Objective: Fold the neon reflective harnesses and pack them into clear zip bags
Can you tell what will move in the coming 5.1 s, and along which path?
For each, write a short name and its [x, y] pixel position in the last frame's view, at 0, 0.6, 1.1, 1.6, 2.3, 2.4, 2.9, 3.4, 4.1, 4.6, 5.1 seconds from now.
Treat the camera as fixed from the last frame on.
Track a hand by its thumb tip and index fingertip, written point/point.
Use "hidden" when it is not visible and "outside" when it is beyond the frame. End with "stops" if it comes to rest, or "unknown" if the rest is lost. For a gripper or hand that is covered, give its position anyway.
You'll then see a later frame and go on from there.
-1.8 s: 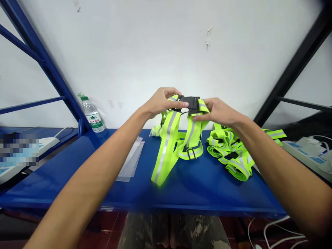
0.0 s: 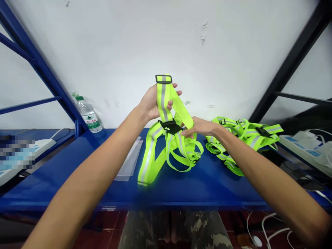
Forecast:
neon reflective harness with black buckle: [169, 135] [190, 135] [178, 129] [175, 135] [202, 109] [204, 108] [189, 113] [202, 121] [185, 138] [184, 149] [186, 153]
left hand: [173, 82]/[178, 88] [171, 130]/[170, 127] [160, 117]/[165, 109] [173, 94]/[177, 104] [157, 119]/[157, 116] [151, 113]/[152, 111] [162, 117]/[151, 112] [167, 117]/[166, 113] [165, 128]/[163, 117] [187, 142]/[191, 125] [183, 146]/[192, 134]
right hand: [182, 136]/[179, 132] [219, 82]/[211, 94] [216, 113]/[221, 113] [176, 132]/[179, 125] [238, 56]/[225, 71] [237, 62]/[225, 74] [224, 79]/[224, 64] [218, 102]/[216, 88] [211, 124]/[209, 120] [195, 138]/[192, 140] [188, 147]/[188, 139]

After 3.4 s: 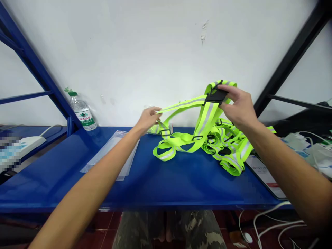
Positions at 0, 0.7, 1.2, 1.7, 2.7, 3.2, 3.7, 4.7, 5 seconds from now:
neon reflective harness with black buckle: [200, 121] [182, 138] [181, 149] [183, 153] [185, 154] [185, 144] [183, 144] [179, 144] [177, 146]
left hand: [164, 116]/[163, 112] [162, 128]/[160, 116] [184, 142]/[188, 126] [180, 146]/[189, 134] [181, 150]/[192, 132] [129, 112]/[121, 97] unknown
right hand: [216, 103]/[214, 89] [208, 124]/[206, 121] [192, 138]/[189, 140] [185, 147]/[185, 139] [188, 149]/[189, 141] [244, 114]/[245, 109] unknown

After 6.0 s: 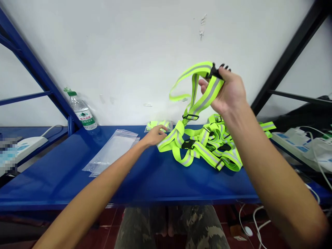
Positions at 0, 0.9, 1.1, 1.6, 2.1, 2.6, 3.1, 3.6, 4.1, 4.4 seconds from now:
neon reflective harness with black buckle: [179, 140] [178, 141] [176, 131] [165, 119] [164, 133] [166, 129] [180, 115] [189, 103] [179, 126] [179, 137]
left hand: [172, 136]/[170, 131] [177, 119]/[183, 104] [169, 102]/[171, 87] unknown

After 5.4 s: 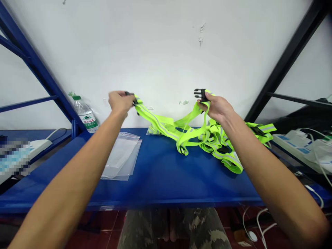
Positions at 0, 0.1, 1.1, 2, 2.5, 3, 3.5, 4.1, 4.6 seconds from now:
neon reflective harness with black buckle: [176, 128] [173, 128] [177, 143] [178, 145] [178, 145] [177, 148] [176, 147] [170, 143] [179, 138]
right hand: [204, 94]/[205, 92] [208, 87]/[210, 85] [186, 146]/[186, 142] [182, 150]/[183, 144] [180, 153]/[181, 147] [181, 157]/[180, 148] [201, 159]/[199, 161] [174, 124]/[175, 123] [188, 71]/[193, 80]

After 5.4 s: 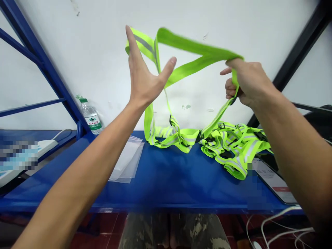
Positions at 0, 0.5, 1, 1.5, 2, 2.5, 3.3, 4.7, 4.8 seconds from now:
neon reflective harness with black buckle: [176, 97] [178, 156] [182, 155] [180, 136] [182, 135] [181, 134] [182, 156] [184, 154] [184, 154]
left hand: [171, 62]/[141, 18] [171, 138]/[167, 127] [185, 157]/[187, 148] [163, 126]/[164, 117] [147, 117]/[139, 121] [152, 116]/[146, 112] [152, 175]/[156, 167] [156, 179]/[158, 159] [149, 182]/[157, 161]
right hand: [228, 65]/[223, 74] [193, 138]/[194, 131] [192, 151]/[189, 150] [212, 135]/[219, 133] [223, 122]/[229, 123] [222, 118]/[224, 115] [226, 170]/[219, 171] [177, 179]/[169, 166] [178, 181]/[170, 167]

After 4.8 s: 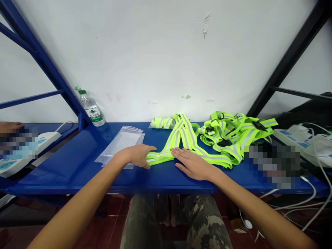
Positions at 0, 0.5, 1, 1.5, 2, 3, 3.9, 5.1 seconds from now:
left hand: [150, 167]/[157, 149] [158, 140]/[155, 130] [176, 144]/[177, 128] [180, 136]/[177, 128] [176, 144]/[175, 149] [162, 156]/[169, 141] [171, 150]/[169, 146] [171, 151]/[171, 141]
right hand: [177, 166]/[170, 154] [170, 165]/[164, 153] [178, 151]/[182, 139] [174, 151]/[173, 152] [179, 148]/[184, 138] [179, 152]/[180, 143] [169, 137]/[170, 134] [176, 153]/[173, 137]

